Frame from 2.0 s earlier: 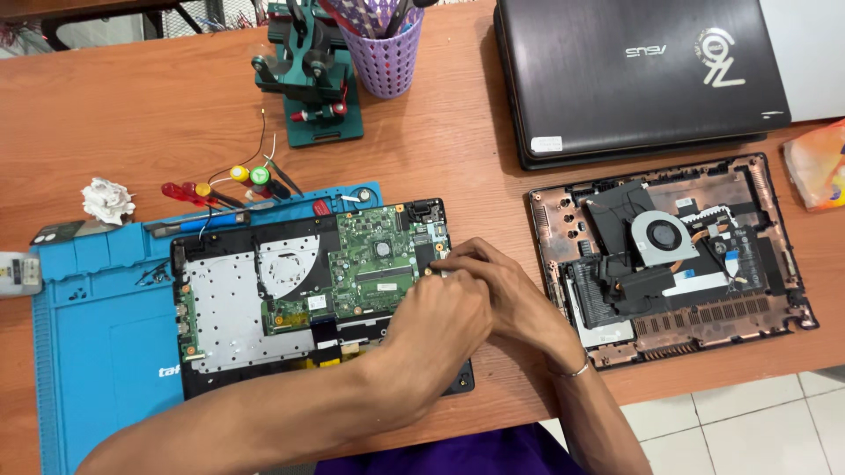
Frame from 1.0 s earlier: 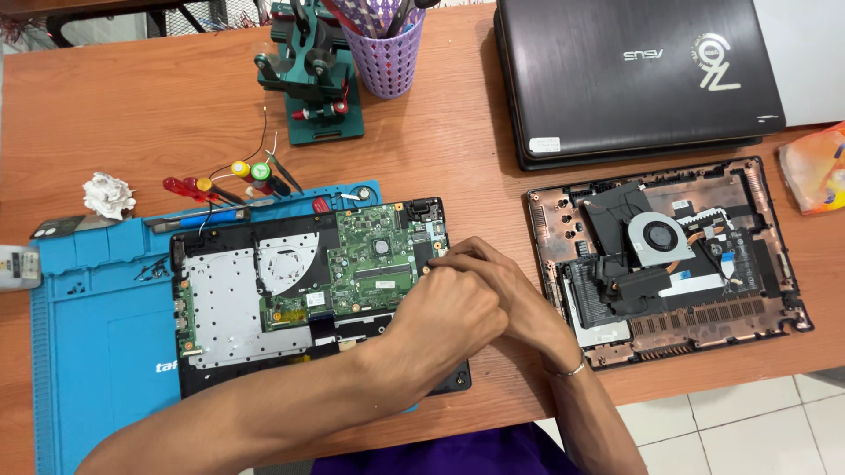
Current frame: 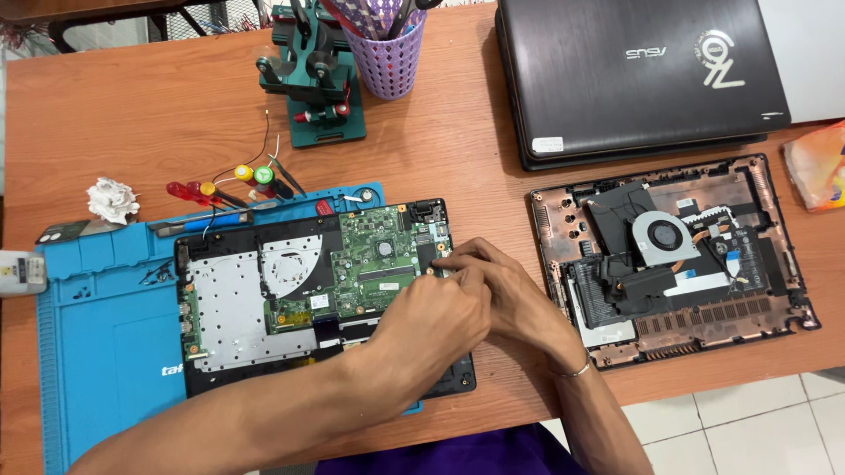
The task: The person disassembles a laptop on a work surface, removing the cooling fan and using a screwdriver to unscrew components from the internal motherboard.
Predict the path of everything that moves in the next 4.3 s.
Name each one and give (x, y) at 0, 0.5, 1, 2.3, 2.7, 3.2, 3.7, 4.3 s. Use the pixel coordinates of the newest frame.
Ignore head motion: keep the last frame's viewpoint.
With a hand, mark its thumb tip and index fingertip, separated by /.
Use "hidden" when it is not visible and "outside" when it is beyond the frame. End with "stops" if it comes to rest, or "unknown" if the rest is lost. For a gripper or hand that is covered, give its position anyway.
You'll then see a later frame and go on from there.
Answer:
lime-green screwdriver: hidden hidden hidden (415, 318) (365, 325) (239, 352) (68, 386) (58, 370)
left hand: (436, 320)/(446, 297) (444, 329)/(451, 327) (436, 327)/(441, 325) (386, 326)/(395, 318) (365, 335)/(357, 321) (245, 352)/(238, 345) (70, 387)/(71, 386) (59, 376)/(58, 376)
right hand: (449, 314)/(437, 264) (453, 320)/(434, 261) (456, 322)/(438, 262) (449, 313)/(438, 289) (425, 330)/(417, 299) (324, 332)/(314, 299) (154, 341)/(131, 322) (153, 324)/(70, 314)

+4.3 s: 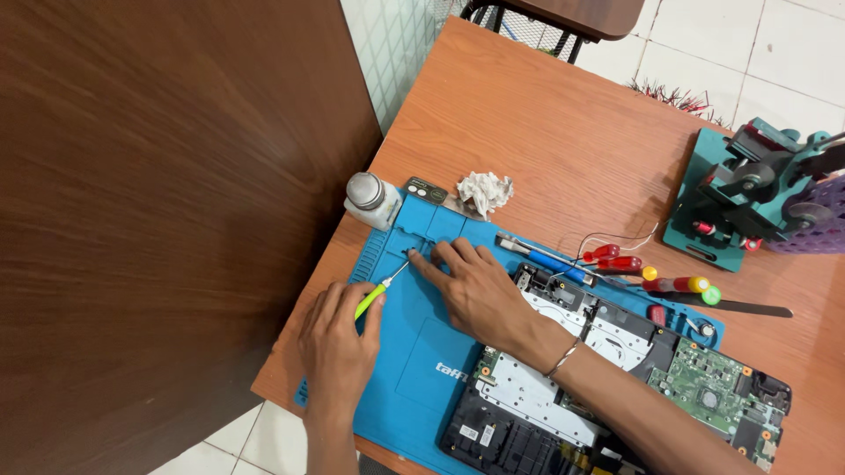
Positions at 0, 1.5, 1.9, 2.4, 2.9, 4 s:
lime-green screwdriver: (378, 292) (557, 378) (553, 373) (544, 366) stops
left hand: (380, 299)/(372, 295) (561, 385)/(555, 370) (561, 379)/(549, 365) (548, 369)/(545, 365) (553, 374)/(551, 368) (552, 375)/(547, 366)
right hand: (458, 299)/(411, 251) (752, 431)/(794, 397) (771, 450)/(804, 405) outside/(816, 433) outside/(813, 434) outside/(804, 427)

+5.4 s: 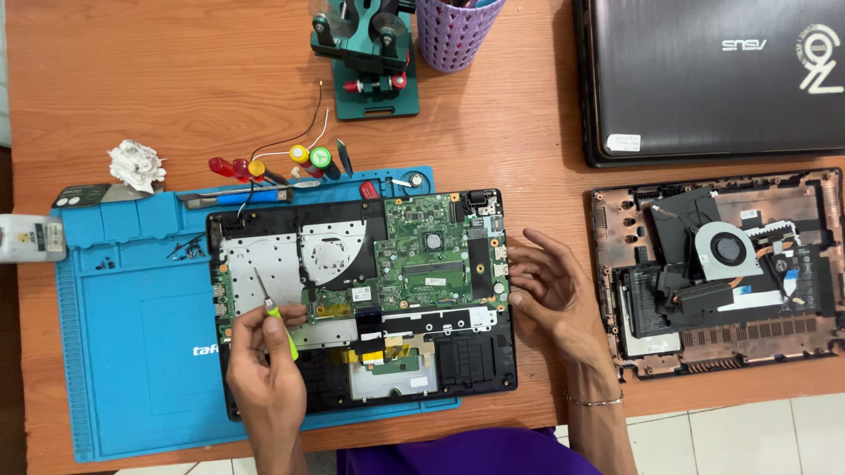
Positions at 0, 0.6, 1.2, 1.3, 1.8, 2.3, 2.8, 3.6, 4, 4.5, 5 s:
lime-green screwdriver: (273, 313) (270, 312) (276, 306) (278, 307) (274, 311) (279, 308) (290, 298) (406, 236) (461, 203) (468, 198) hidden
left hand: (274, 318)/(280, 309) (273, 318)/(275, 311) (278, 314)/(284, 307) (279, 313)/(285, 307) (276, 316)/(280, 308) (280, 314)/(286, 308) (292, 308)/(290, 304) (406, 248)/(404, 233) (458, 214)/(448, 205) (452, 202)/(451, 198) (458, 194)/(467, 188)
right hand: (509, 299)/(525, 233) (509, 297)/(523, 236) (509, 298)/(520, 242) (507, 298)/(518, 242) (509, 298)/(521, 241) (510, 296)/(523, 242) (507, 280)/(501, 250) (488, 205)/(481, 180) (489, 214)/(473, 182) (495, 248)/(478, 178) (501, 245)/(480, 178)

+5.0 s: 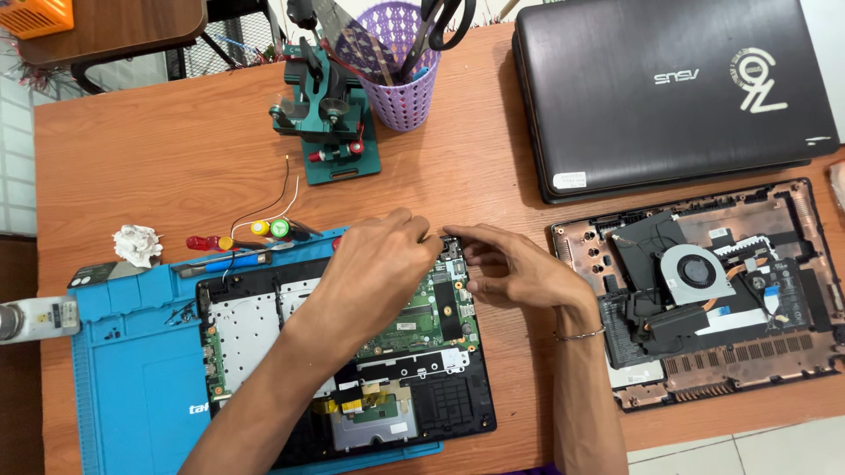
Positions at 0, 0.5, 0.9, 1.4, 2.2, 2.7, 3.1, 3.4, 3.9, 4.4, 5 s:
left hand: (414, 255)/(422, 248) (415, 261)/(427, 252) (442, 272)/(446, 262) (451, 275)/(454, 272) (449, 271)/(450, 269) (443, 262)/(450, 240) (447, 265)/(446, 262) (442, 266)/(447, 241) (445, 271)/(447, 272) (449, 263)/(445, 263) (444, 260)/(439, 248)
right hand: (473, 293)/(447, 232) (469, 292)/(444, 232) (469, 290)/(453, 240) (475, 292)/(455, 231) (475, 281)/(458, 248) (472, 281)/(459, 253) (469, 279)/(460, 251) (472, 283)/(460, 250) (472, 283)/(458, 249) (466, 281)/(460, 253) (463, 281)/(458, 232)

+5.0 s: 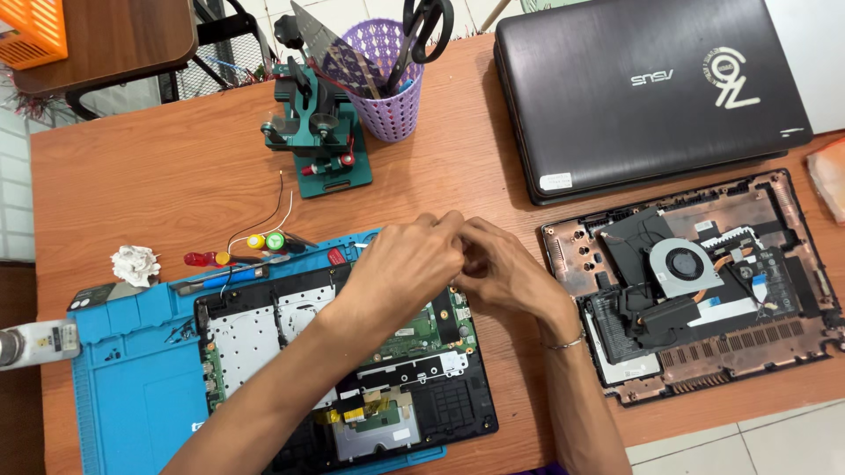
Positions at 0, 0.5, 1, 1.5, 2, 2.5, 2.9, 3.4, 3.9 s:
left hand: (433, 263)/(428, 251) (423, 261)/(441, 238) (416, 275)/(431, 242) (418, 279)/(427, 248) (422, 279)/(440, 251) (424, 274)/(438, 251) (420, 277)/(436, 258) (429, 276)/(439, 257) (428, 277)/(437, 261)
right hand: (454, 284)/(447, 236) (442, 284)/(445, 251) (444, 279)/(442, 241) (440, 285)/(439, 255) (454, 284)/(452, 261) (449, 283)/(445, 251) (445, 283)/(436, 243) (447, 283)/(443, 253) (454, 285)/(451, 256)

